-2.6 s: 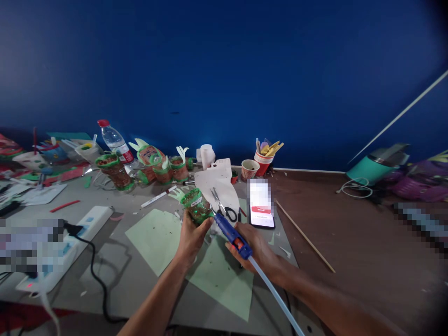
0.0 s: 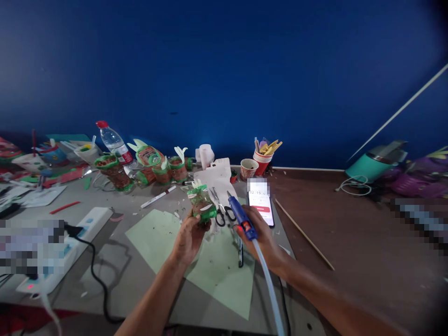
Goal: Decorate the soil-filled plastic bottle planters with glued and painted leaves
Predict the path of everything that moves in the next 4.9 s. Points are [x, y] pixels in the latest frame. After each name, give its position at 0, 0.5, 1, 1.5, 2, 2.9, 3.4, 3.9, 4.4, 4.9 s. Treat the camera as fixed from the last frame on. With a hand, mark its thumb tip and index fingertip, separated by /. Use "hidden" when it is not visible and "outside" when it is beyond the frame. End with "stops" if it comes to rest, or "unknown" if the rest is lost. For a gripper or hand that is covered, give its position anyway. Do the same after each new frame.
small soil-filled bottle planter with green trim: [202, 203] [201, 204] [204, 205] [210, 207] [211, 208] [195, 201] [193, 201] [193, 201] [193, 202] [197, 204]
blue hot glue gun: [242, 217] [235, 219] [233, 222] [236, 221] stops
left hand: [202, 216]/[204, 206] [202, 217]/[204, 206] [206, 219]/[208, 208] [213, 223]/[210, 206] [217, 224]/[210, 206] [198, 214]/[197, 207] [197, 214]/[195, 205] [197, 214]/[196, 204] stops
right hand: [239, 226]/[237, 218] [245, 231]/[237, 213] [241, 230]/[234, 213] [229, 256]/[219, 239] [226, 251]/[219, 238] [245, 224]/[237, 218] [244, 216]/[239, 215] [244, 214]/[239, 214] [245, 213]/[239, 214] [245, 233]/[242, 221]

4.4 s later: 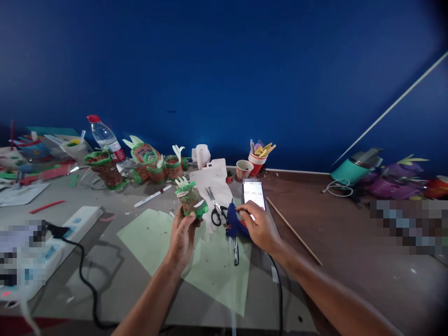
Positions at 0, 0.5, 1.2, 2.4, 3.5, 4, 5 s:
small soil-filled bottle planter with green trim: [190, 201] [194, 203] [195, 203] [200, 204] stops
blue hot glue gun: [233, 221] [233, 223] [231, 218] [279, 225] stops
black and clear pen: [237, 251] [237, 251] [237, 251] [237, 251] [235, 243] [253, 223] [243, 235]
left hand: [194, 213]/[192, 203] [197, 215]/[199, 205] [198, 215]/[197, 205] [202, 217]/[202, 208] [204, 216]/[205, 206] [203, 216]/[205, 209] [209, 216]/[200, 202]
right hand: [241, 211]/[235, 213] [241, 232]/[237, 220] [246, 230]/[237, 218] [291, 238]/[286, 226] [241, 229]/[235, 232] [253, 223]/[248, 218] [230, 228]/[223, 215]

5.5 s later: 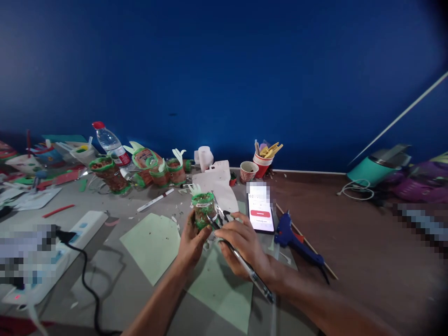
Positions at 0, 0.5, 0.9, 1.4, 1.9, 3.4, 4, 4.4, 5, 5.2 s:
black and clear pen: [242, 261] [240, 259] [240, 257] [240, 257] [240, 257] [240, 257] [251, 252] [258, 248] stops
left hand: [212, 224]/[201, 208] [211, 225]/[202, 209] [211, 225]/[202, 209] [211, 225]/[202, 209] [211, 225]/[202, 209] [212, 225]/[203, 209] [205, 224]/[207, 213] [201, 225]/[205, 215] [199, 228]/[206, 219] [198, 229]/[205, 220]
right hand: [224, 242]/[214, 236] [222, 239]/[215, 233] [222, 239]/[214, 233] [224, 239]/[215, 233] [223, 239]/[214, 233] [223, 239]/[215, 233] [232, 234]/[226, 227] [236, 229]/[229, 224] stops

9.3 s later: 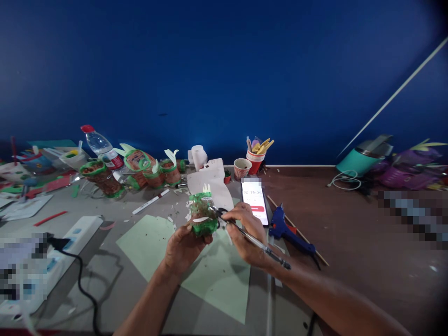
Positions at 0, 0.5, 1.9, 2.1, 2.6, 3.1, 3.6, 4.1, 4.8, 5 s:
black and clear pen: [251, 239] [251, 239] [251, 237] [254, 238] [248, 232] [242, 237] [239, 240] [230, 238] [230, 242] [231, 245]
left hand: [192, 226]/[202, 219] [193, 226]/[201, 219] [193, 226]/[201, 219] [194, 224]/[201, 218] [201, 224]/[203, 215] [201, 223]/[203, 215] [202, 224]/[202, 213] [200, 222]/[201, 211] [209, 223]/[205, 210] [207, 221]/[204, 211]
right hand: [232, 224]/[224, 221] [231, 225]/[223, 221] [232, 224]/[224, 220] [234, 224]/[227, 218] [229, 222]/[225, 204] [226, 226]/[220, 215] [224, 230]/[217, 216] [219, 233]/[214, 213] [218, 237]/[212, 217] [219, 237]/[213, 218]

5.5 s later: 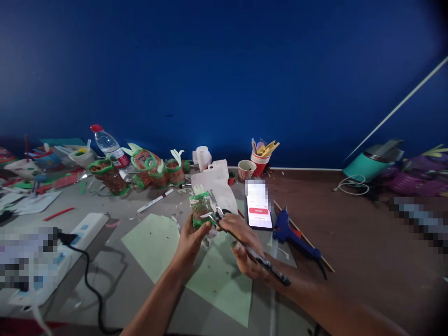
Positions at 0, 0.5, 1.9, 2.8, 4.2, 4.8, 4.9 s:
small soil-filled bottle planter with green trim: [202, 210] [201, 210] [189, 207] stops
black and clear pen: [253, 252] [251, 244] [192, 267] stops
white paper sheet: [215, 186] [215, 186] [215, 186] [213, 194] [216, 232] stops
black-handled scissors: [218, 212] [218, 212] [218, 212] [216, 213] [217, 253] stops
red paintbrush: hidden hidden hidden hidden [247, 190] [254, 196] [255, 183]
left hand: [212, 220]/[209, 213] [212, 220]/[208, 215] [199, 214]/[196, 207] stops
right hand: [236, 245]/[220, 226] [232, 230]/[225, 218] [226, 227]/[221, 216] [223, 166]/[223, 157] [224, 192]/[221, 185] [242, 183]/[231, 183] [258, 189]/[254, 186]

